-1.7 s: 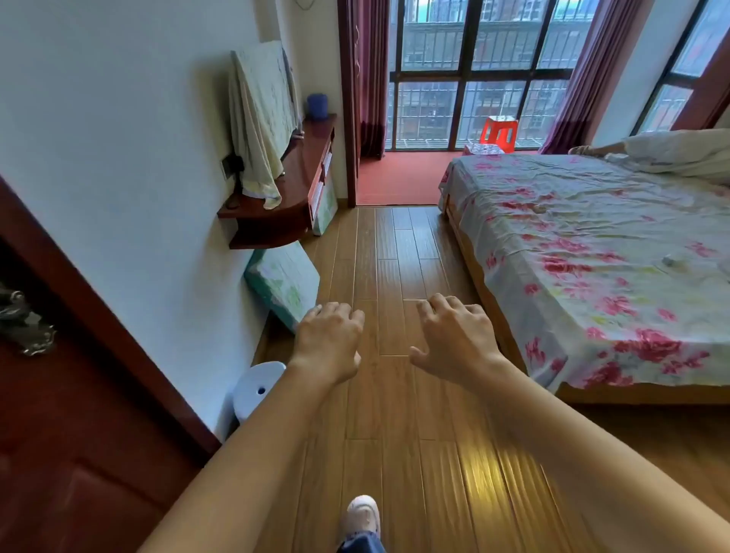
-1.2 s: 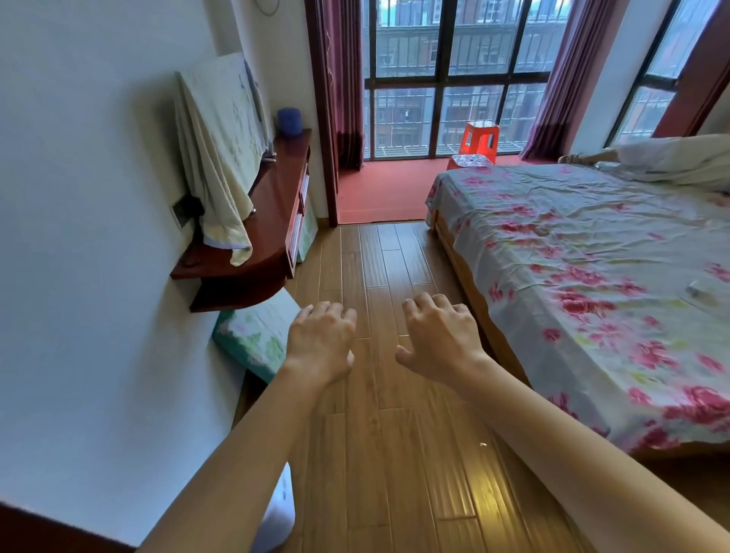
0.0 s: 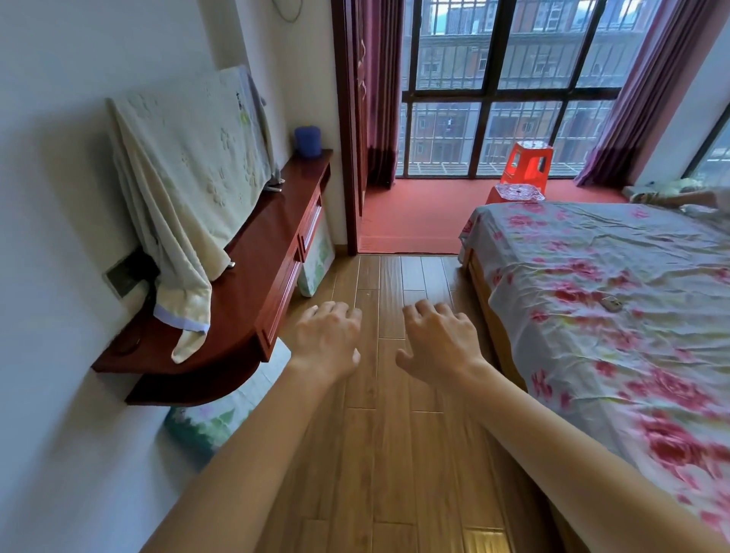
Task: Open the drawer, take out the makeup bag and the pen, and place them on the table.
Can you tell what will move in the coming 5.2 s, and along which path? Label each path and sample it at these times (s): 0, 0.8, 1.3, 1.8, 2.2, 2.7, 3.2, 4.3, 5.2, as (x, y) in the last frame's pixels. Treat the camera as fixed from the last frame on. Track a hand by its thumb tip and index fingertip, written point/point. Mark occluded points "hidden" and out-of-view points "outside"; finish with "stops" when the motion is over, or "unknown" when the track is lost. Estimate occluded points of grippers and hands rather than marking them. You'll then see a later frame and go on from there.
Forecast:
red-fronted wooden drawer: (278, 296) (278, 296) (278, 296) (278, 296) (278, 296) (278, 296) (278, 296) (277, 309) (297, 300)
left hand: (354, 338)/(357, 310) (373, 248)/(375, 228) (361, 198)/(361, 183) (300, 193)/(295, 183) (266, 204)/(253, 200) (275, 228)/(256, 225) (296, 253)/(285, 256) (274, 337)/(270, 329) (298, 332)/(293, 327)
right hand: (389, 346)/(404, 310) (395, 252)/(404, 231) (381, 200)/(388, 186) (324, 188)/(321, 175) (283, 195)/(264, 181) (281, 219)/(262, 210) (300, 233)/(288, 229) (286, 276)/(280, 296) (311, 277)/(306, 302)

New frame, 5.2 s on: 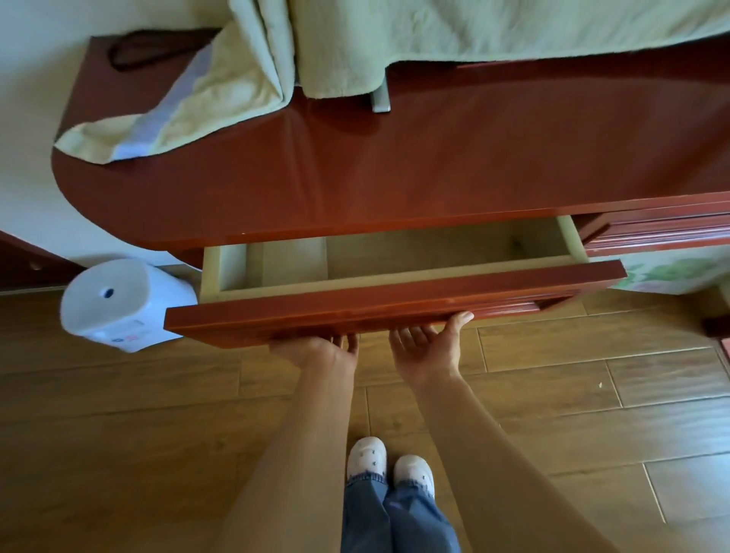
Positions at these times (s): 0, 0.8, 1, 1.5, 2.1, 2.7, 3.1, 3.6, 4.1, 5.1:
red-fronted wooden drawer: (390, 291) (403, 328) (405, 333) (407, 351) (410, 374) stops
left hand: (276, 328)/(316, 307) (296, 407)/(323, 381) (297, 414)/(325, 389) (303, 446)/(331, 425) (333, 474)/(347, 475) (289, 491)/(328, 449) (248, 540)/(247, 529) (338, 487)/(272, 434) (286, 387)/(274, 314) (285, 354)/(281, 301)
right hand: (466, 303)/(410, 309) (485, 380)/(427, 387) (487, 390)/(431, 396) (494, 425)/(438, 427) (500, 464)/(432, 448) (503, 463)/(433, 448) (489, 498)/(493, 495) (467, 506)/(520, 440) (411, 391)/(397, 309) (338, 338)/(297, 280)

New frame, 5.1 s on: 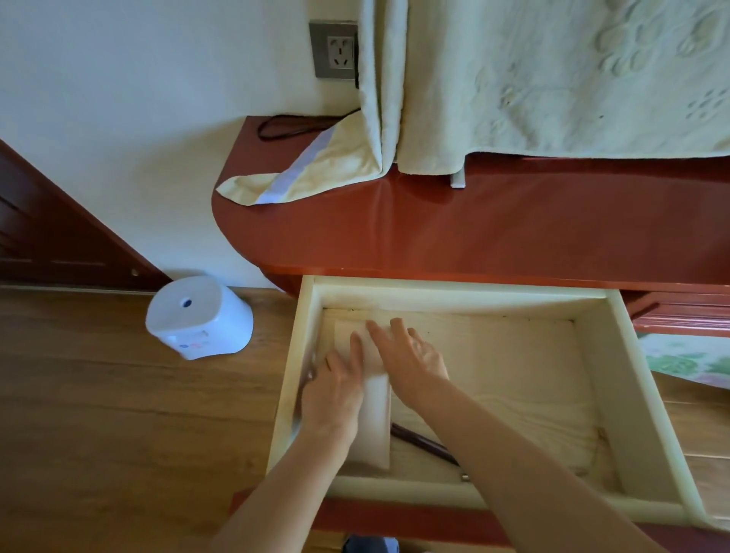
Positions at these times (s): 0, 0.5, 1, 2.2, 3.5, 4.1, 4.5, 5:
cream makeup bag with snap flap: (365, 393) (364, 386) (370, 352) (362, 147) (365, 194) (358, 207) stops
dark brown pen: (424, 444) (424, 444) (424, 444) (424, 444) (424, 444) (424, 444) (424, 444) (465, 465)
thin silver pen: (534, 472) (534, 472) (534, 472) (534, 472) (534, 472) (534, 472) (534, 472) (518, 477)
left hand: (352, 373)/(356, 327) (409, 420)/(349, 337) (411, 442)/(362, 354) (398, 191)/(351, 158) (407, 227)/(351, 174) (421, 346)/(451, 311) (453, 436)/(464, 412) (469, 464)/(456, 440)
right hand: (398, 368)/(370, 312) (370, 341)/(377, 316) (388, 314)/(404, 290) (390, 137)/(411, 95) (379, 187)/(392, 164) (503, 309)/(491, 304) (531, 468)/(521, 452) (525, 468)/(522, 462)

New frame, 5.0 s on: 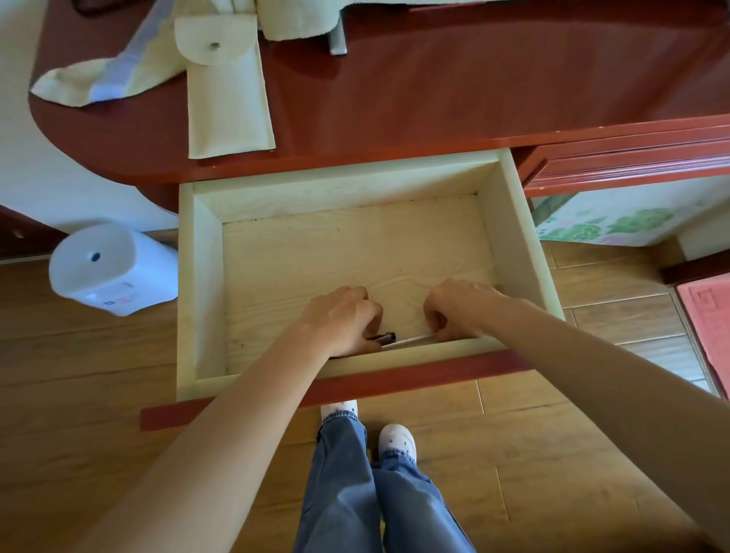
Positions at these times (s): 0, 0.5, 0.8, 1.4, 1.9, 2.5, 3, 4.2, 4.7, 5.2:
dark brown pen: (376, 339) (358, 293) (362, 231) (292, 92) (277, 89) (306, 143) hidden (297, 93) stops
thin silver pen: (424, 339) (427, 294) (415, 203) (311, 42) (302, 53) (316, 90) stops
left hand: (383, 338)/(372, 322) (366, 287)/(360, 274) (369, 208)/(358, 185) (284, 45)/outside (270, 40)/outside (288, 64)/(282, 43) (294, 78)/(287, 63) (282, 127)/(266, 8) (330, 278)/(300, 146) (338, 436)/(328, 362)
right hand: (435, 332)/(432, 328) (437, 305)/(426, 294) (420, 218)/(415, 204) (314, 53)/(319, 37) (308, 60)/(311, 50) (311, 85)/(320, 87) (312, 81)/(322, 85) (303, 150)/outside (365, 319)/(382, 133) (422, 452)/(431, 344)

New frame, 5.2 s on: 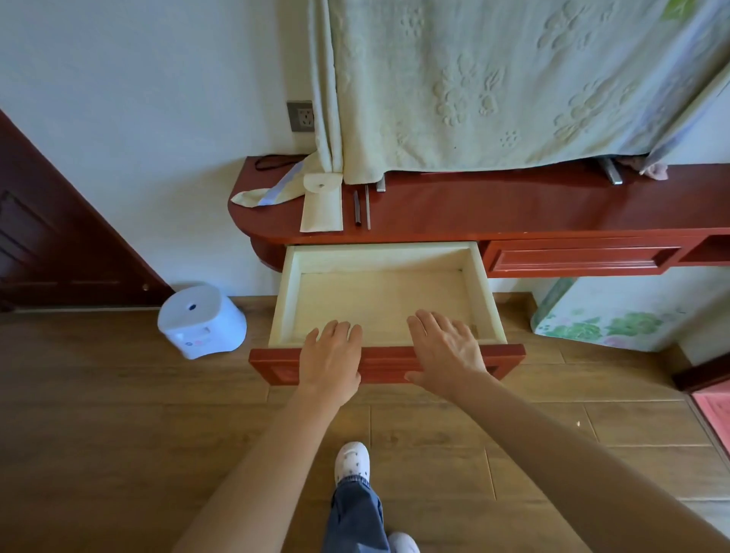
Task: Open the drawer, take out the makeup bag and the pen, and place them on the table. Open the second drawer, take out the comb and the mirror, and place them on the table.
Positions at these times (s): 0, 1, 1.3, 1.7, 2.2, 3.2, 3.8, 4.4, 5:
red-fronted wooden drawer: (386, 314) (383, 311) (384, 302) (383, 289) (382, 277) (378, 263) (377, 259) (457, 254) (457, 254)
left hand: (358, 360)/(357, 320) (333, 364)/(342, 359) (330, 339)/(340, 334) (333, 305)/(342, 297) (344, 273)/(345, 235) (335, 237)/(344, 236) (335, 232)/(345, 235) (359, 222)/(361, 208) (603, 162)/(648, 123)
right hand: (400, 368)/(408, 311) (444, 376)/(425, 368) (439, 353)/(421, 343) (433, 328)/(416, 310) (409, 277)/(403, 247) (420, 280)/(412, 255) (419, 278)/(409, 255) (411, 225)/(414, 213) (642, 172)/(692, 135)

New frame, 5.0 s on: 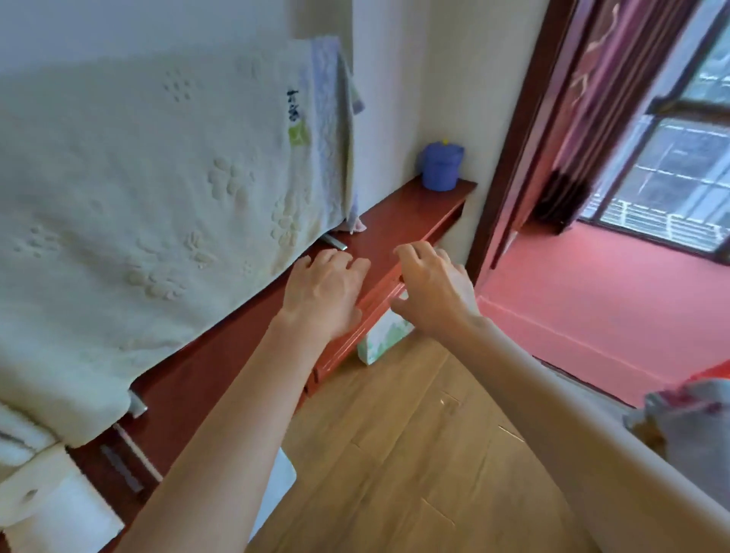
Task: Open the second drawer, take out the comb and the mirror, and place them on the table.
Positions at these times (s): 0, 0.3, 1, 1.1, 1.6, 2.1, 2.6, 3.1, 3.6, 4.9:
left hand: (360, 300)/(365, 256) (491, 299)/(502, 249) (618, 419)/(650, 372) (614, 423)/(647, 378) (669, 439)/(698, 387) (633, 379)/(655, 328) (611, 254)/(629, 223) (580, 205)/(592, 180) (484, 179)/(482, 160) (381, 296)/(365, 299)
right hand: (391, 295)/(397, 254) (556, 321)/(583, 266) (677, 483)/outside (675, 495)/outside outside (697, 429)/outside (641, 285)/(673, 254) (598, 219)/(620, 192) (508, 186)/(510, 158) (397, 276)/(381, 259)

